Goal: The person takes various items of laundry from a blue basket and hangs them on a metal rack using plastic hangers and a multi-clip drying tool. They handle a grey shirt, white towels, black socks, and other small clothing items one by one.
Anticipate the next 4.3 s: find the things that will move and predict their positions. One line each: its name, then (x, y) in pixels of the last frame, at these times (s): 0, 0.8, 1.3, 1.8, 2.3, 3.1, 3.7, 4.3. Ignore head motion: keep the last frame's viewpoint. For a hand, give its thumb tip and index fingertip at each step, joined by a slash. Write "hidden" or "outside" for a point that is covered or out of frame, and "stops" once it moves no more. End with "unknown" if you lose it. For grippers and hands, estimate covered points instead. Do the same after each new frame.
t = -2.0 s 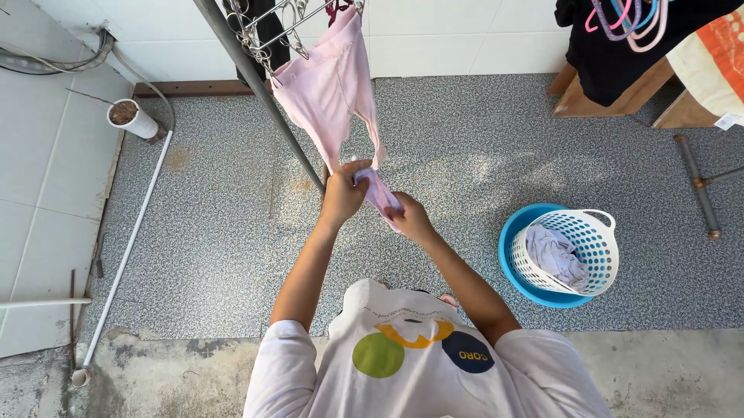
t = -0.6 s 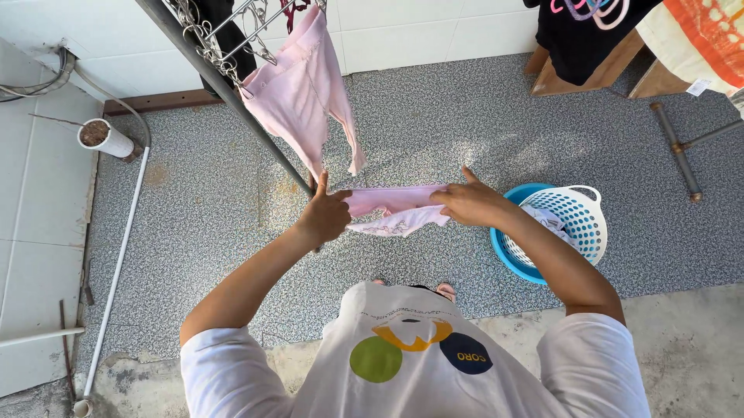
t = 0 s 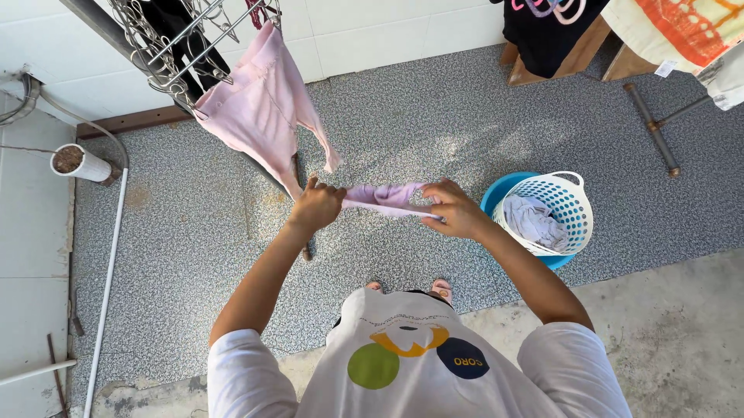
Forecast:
small lilac underwear: (387, 200) (386, 216) (394, 200) (390, 198) (367, 182) (366, 193) (370, 179) (386, 168)
left hand: (339, 202)/(340, 198) (358, 208)/(359, 210) (358, 214)/(355, 210) (343, 195)/(343, 189) (323, 150)/(320, 146) (330, 163)/(349, 155) (378, 207)/(377, 188) (346, 151)/(351, 139)
right hand: (425, 226)/(436, 219) (432, 211)/(425, 208) (446, 194)/(426, 176) (432, 210)/(432, 202) (405, 196)/(404, 186) (406, 187)/(405, 164) (387, 200)/(385, 165) (411, 149)/(403, 132)

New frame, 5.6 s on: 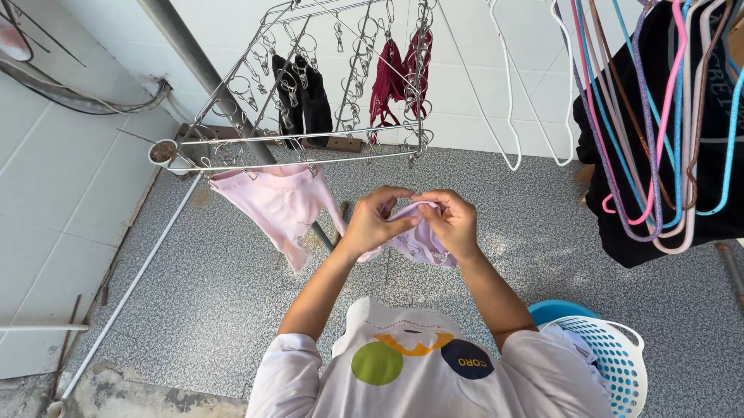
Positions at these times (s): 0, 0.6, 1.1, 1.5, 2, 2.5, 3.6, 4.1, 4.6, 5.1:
small lilac underwear: (418, 236) (398, 205) (389, 215) (388, 211) (397, 209) (394, 205) (379, 201) (375, 208) (399, 173) (399, 173)
metal multi-clip drying hanger: (314, 87) (315, 88) (308, 91) (308, 92) (300, 95) (300, 100) (313, 104) (305, 107) (294, 118) hidden
left hand: (410, 221)/(408, 196) (390, 189)/(393, 178) (385, 189)/(385, 180) (384, 188)/(384, 180) (388, 183)/(388, 177) (393, 173)/(369, 143) (382, 189)/(369, 165) (383, 197)/(376, 157) (380, 212)/(346, 181) (494, 294)/(499, 271)
right hand: (423, 207)/(423, 197) (407, 165)/(401, 156) (398, 169)/(394, 160) (399, 164)/(398, 163) (401, 169)/(400, 159) (420, 154)/(420, 139) (375, 169)/(375, 162) (373, 174)/(375, 173) (399, 210)/(405, 192) (575, 347)/(584, 340)

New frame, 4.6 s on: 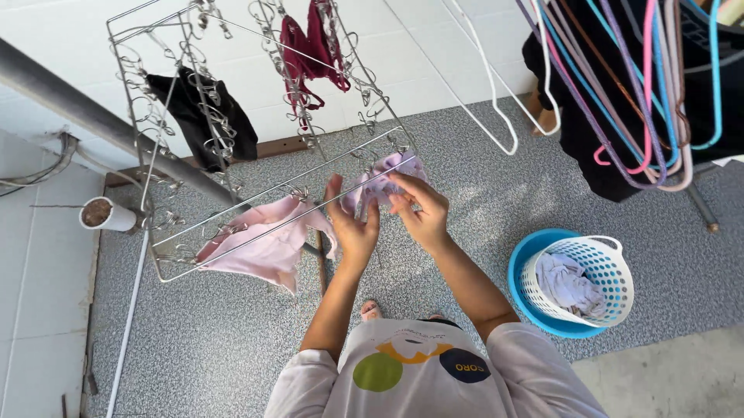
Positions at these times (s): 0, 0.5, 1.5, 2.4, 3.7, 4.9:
white towel: (567, 284) (567, 284) (562, 269) (682, 271) (743, 237) outside
left hand: (373, 202)/(330, 182) (499, 242)/(499, 220) (533, 260)/(543, 240) (623, 276)/(624, 266) (678, 192)/(681, 190) outside
right hand: (394, 195)/(394, 176) (582, 265)/(587, 256) (546, 283)/(556, 276) outside outside (743, 229)/outside

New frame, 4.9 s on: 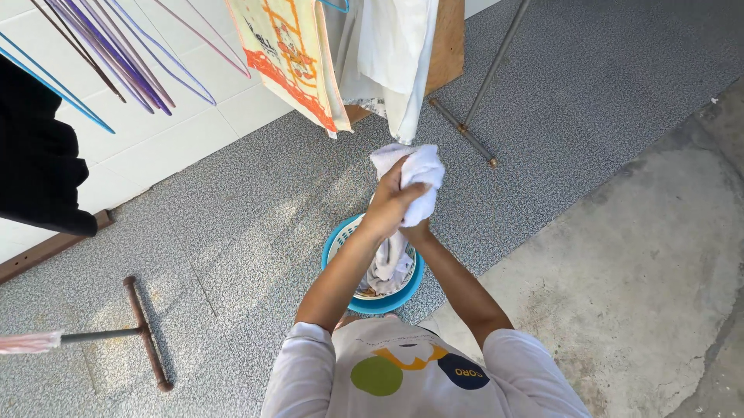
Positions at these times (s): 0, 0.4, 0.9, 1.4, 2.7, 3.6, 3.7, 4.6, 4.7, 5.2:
white towel: (409, 192) (413, 170) (363, 194) (373, 199) (435, 66) (440, 129) (432, 157) (422, 249) (428, 231) (430, 165)
pale pink clothes hanger: hidden hidden hidden outside outside outside outside (459, 190) (443, 186) (432, 173)
left hand: (425, 185)/(422, 151) (400, 228)/(375, 192) (383, 203)/(379, 185) (401, 182)/(379, 169) (450, 40)/(426, 29) (444, 94)/(419, 91) (435, 120)/(409, 121) (441, 239)/(419, 240) (448, 223)/(423, 224) (413, 163)/(400, 169)
right hand: (387, 199)/(411, 168) (400, 181)/(412, 160) (374, 223)/(372, 176) (432, 185)/(425, 172) outside outside outside (470, 173)/(465, 174) (460, 171)/(455, 176) (451, 149)/(447, 159)

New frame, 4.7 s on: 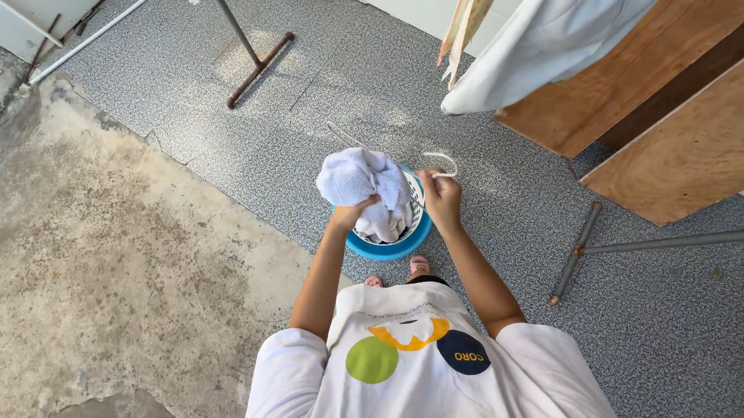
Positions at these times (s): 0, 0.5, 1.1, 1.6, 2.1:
white towel: (363, 183) (423, 152) (400, 172) (393, 164) (395, 167)
pale pink clothes hanger: (409, 174) (409, 151) (410, 149) (400, 149) (398, 131)
left hand: (378, 198)/(370, 178) (427, 145)/(416, 137) (403, 213)/(373, 185) (396, 161)/(380, 154) (394, 203)/(381, 173)
right hand: (424, 174)/(419, 175) (432, 146)/(425, 152) (434, 119)/(423, 132) (416, 133)/(410, 139) (421, 110)/(412, 119)

